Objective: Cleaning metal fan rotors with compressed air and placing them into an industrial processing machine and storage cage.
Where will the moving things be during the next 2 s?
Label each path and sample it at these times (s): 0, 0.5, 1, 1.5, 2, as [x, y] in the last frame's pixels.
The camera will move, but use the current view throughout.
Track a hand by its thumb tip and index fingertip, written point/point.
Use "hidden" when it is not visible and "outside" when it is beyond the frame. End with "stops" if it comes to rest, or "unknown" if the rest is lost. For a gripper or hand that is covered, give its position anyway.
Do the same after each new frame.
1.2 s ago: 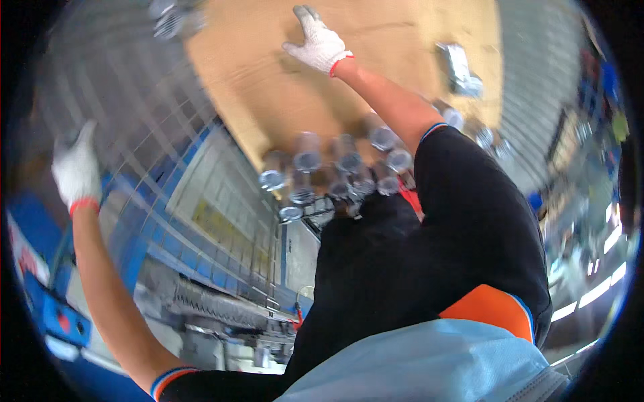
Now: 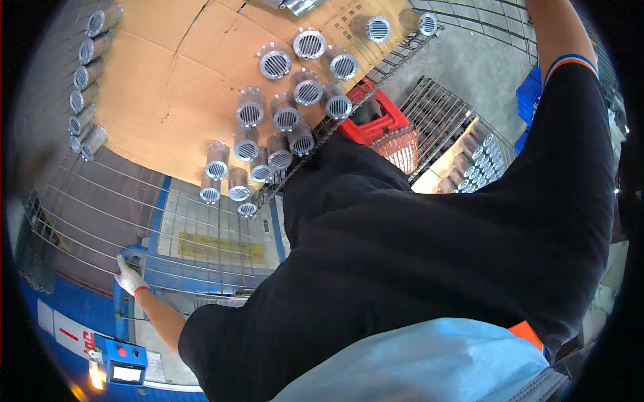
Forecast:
left hand: [117, 254]/[118, 261] [125, 257]/[127, 263] [132, 259]/[134, 270] [194, 265]/[180, 286] [252, 96]/[231, 106]

